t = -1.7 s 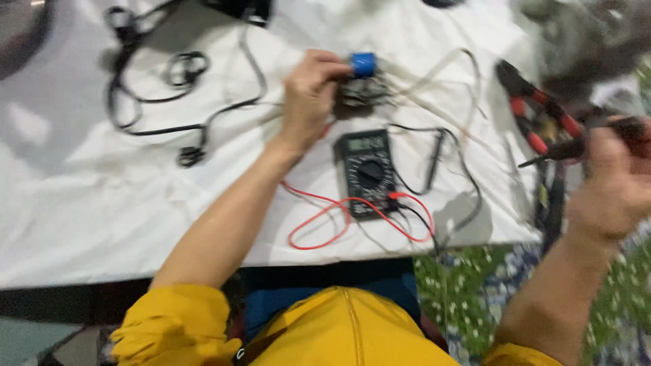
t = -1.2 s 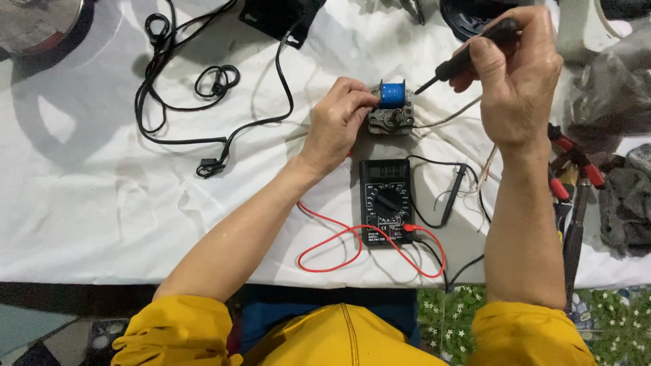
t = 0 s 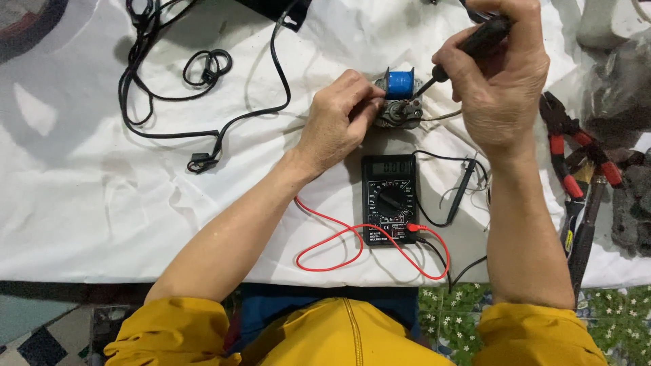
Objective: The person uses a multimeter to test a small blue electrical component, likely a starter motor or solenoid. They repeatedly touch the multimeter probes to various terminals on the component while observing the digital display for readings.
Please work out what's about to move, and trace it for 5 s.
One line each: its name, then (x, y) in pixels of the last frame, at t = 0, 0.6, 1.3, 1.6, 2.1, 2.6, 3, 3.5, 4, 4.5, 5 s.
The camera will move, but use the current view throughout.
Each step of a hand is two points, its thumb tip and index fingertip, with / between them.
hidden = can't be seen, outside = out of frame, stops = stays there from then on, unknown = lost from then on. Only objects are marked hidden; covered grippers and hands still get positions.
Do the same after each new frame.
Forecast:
left hand: (378, 100)/(382, 98) (364, 113)/(381, 106) (376, 112)/(376, 110) (348, 126)/(368, 128) (363, 133)/(371, 125) (378, 91)/(385, 83) (366, 97)/(384, 88) (367, 93)/(385, 90) (374, 90)/(385, 94) (375, 90)/(381, 81) (372, 103)/(380, 72)
right hand: (440, 51)/(473, 9) (460, 42)/(486, 25) (450, 43)/(484, 22) (481, 38)/(490, 8) (481, 49)/(478, 15) (476, 38)/(492, 18) (468, 43)/(488, 25) (469, 43)/(489, 23) (474, 54)/(485, 17) (465, 38)/(479, 34) (486, 62)/(467, 17)

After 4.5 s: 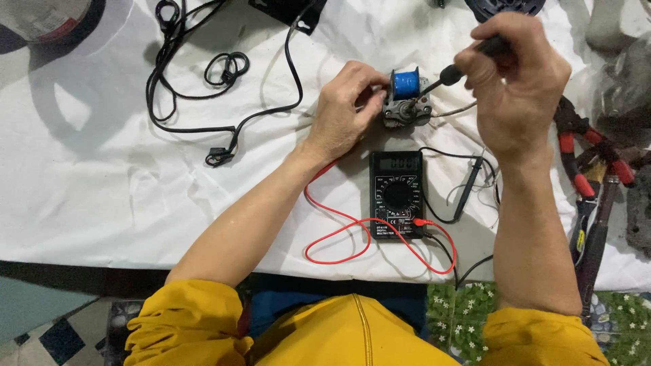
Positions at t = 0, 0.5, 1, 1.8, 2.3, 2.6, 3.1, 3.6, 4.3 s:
left hand: (380, 93)/(386, 84) (377, 106)/(385, 76) (403, 133)/(395, 66) (399, 132)/(398, 65) (400, 132)/(398, 63) (397, 132)/(399, 63) (398, 132)/(402, 64) (398, 134)/(402, 63) (394, 136)/(401, 65)
right hand: (465, 42)/(478, 37) (486, 65)/(467, 21) (463, 63)/(462, 23) (468, 46)/(468, 32) (460, 61)/(443, 29) (437, 49)/(477, 41) (427, 63)/(461, 43) (446, 50)/(464, 29) (463, 38)/(466, 40)

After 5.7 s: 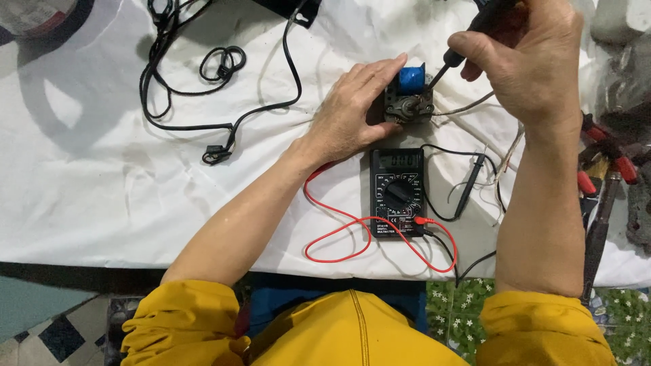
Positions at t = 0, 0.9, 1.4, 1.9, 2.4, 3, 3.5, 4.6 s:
black-handled screwdriver: (465, 43) (465, 50) (467, 47) (415, 63) (475, 52) (475, 50) (472, 58) (479, 67)
right hand: (452, 38)/(484, 19) (452, 46)/(460, 45) (446, 51)/(474, 39) (448, 65)/(462, 10) (478, 42)/(508, 8) (480, 38)/(492, 9) (470, 58)/(472, 31) (481, 73)/(459, 49)

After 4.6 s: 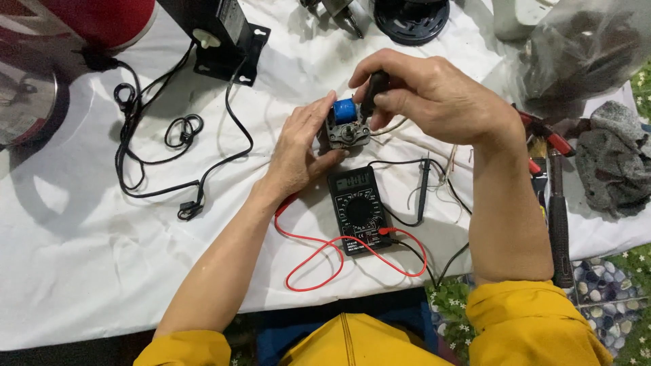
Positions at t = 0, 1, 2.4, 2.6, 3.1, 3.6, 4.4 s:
black-handled screwdriver: (372, 98) (376, 96) (357, 84) (337, 95) (339, 95) (334, 97) (329, 103)
right hand: (381, 100)/(356, 86) (359, 77)/(353, 78) (338, 78)/(364, 61) (324, 95)/(343, 79) (328, 91)/(345, 77) (327, 96)/(330, 70) (341, 101)/(313, 78)

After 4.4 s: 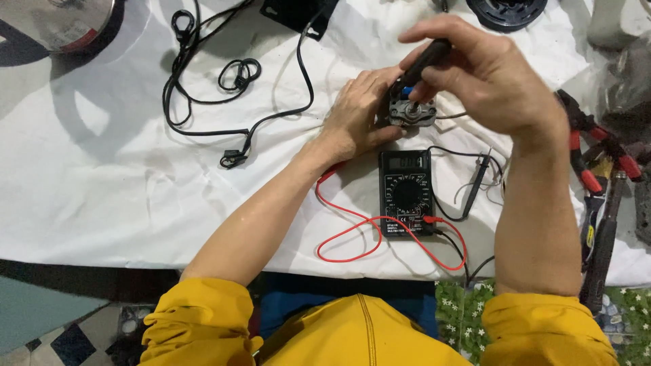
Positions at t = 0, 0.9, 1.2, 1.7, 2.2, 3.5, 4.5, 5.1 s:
small motor with blue coil: (411, 106) (411, 104) (374, 111) (387, 104) (401, 96) (408, 95) (411, 98) (403, 114)
black-handled screwdriver: (417, 70) (411, 52) (361, 42) (368, 46) (375, 52) (379, 56) (393, 67) (416, 71)
red and black pliers: (588, 136) (588, 136) (588, 136) (588, 136) (588, 136) (565, 77) (543, 102) (543, 102)
paintbrush: (595, 203) (595, 203) (595, 203) (595, 203) hidden hidden (605, 131) (606, 184)
black-handled hammer: (606, 229) (606, 229) (606, 229) (606, 229) hidden (621, 174) hidden (607, 239)
left hand: (399, 134)/(403, 73) (397, 136)/(400, 81) (389, 124)/(381, 74) (378, 82)/(365, 74) (377, 76)/(388, 54) (383, 80)/(391, 53) (395, 87)/(399, 64) (394, 102)/(399, 75)
right hand: (425, 71)/(404, 39) (394, 47)/(409, 24) (345, 62)/(362, 20) (348, 58)/(385, 34) (545, 183)/(555, 170) (559, 100)/(568, 107) (606, 142)/(616, 142) (398, 74)/(406, 69)

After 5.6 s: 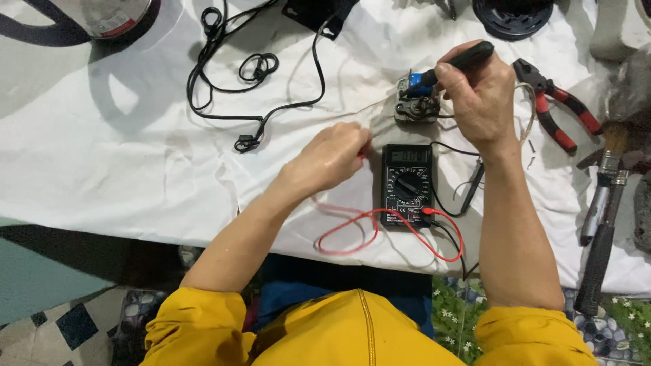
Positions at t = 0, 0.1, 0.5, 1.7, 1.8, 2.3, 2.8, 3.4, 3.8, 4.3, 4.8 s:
small motor with blue coil: (416, 100) (416, 100) (416, 99) (405, 110) (405, 108) (407, 106) (408, 109) (403, 107) (402, 110) (406, 105) (411, 105)
black-handled screwdriver: (448, 68) (457, 63) (484, 55) (529, 82) (521, 47) (575, 9) (507, 49) (496, 33) (498, 41) (480, 58) (485, 54)
red multimeter probe with lead: (359, 158) (345, 166) stops
left hand: (349, 157)/(358, 157) (374, 140)/(372, 126) (409, 127)/(416, 69) (375, 121)/(420, 91) (379, 117)/(416, 90) (425, 61)/(416, 36) (435, 9)/(443, 19) (404, 52)/(390, 3) (382, 48)/(379, 3) (410, 132)/(398, 83) (413, 118)/(416, 86)
right hand: (440, 63)/(444, 61) (450, 55)/(452, 57) (491, 38)/(490, 42) (518, 78)/(527, 73) (509, 45)/(517, 35) outside (503, 58)/(510, 59) (471, 37)/(482, 34) (500, 15)/(488, 20) (485, 27)/(468, 42) (482, 25)/(475, 42)

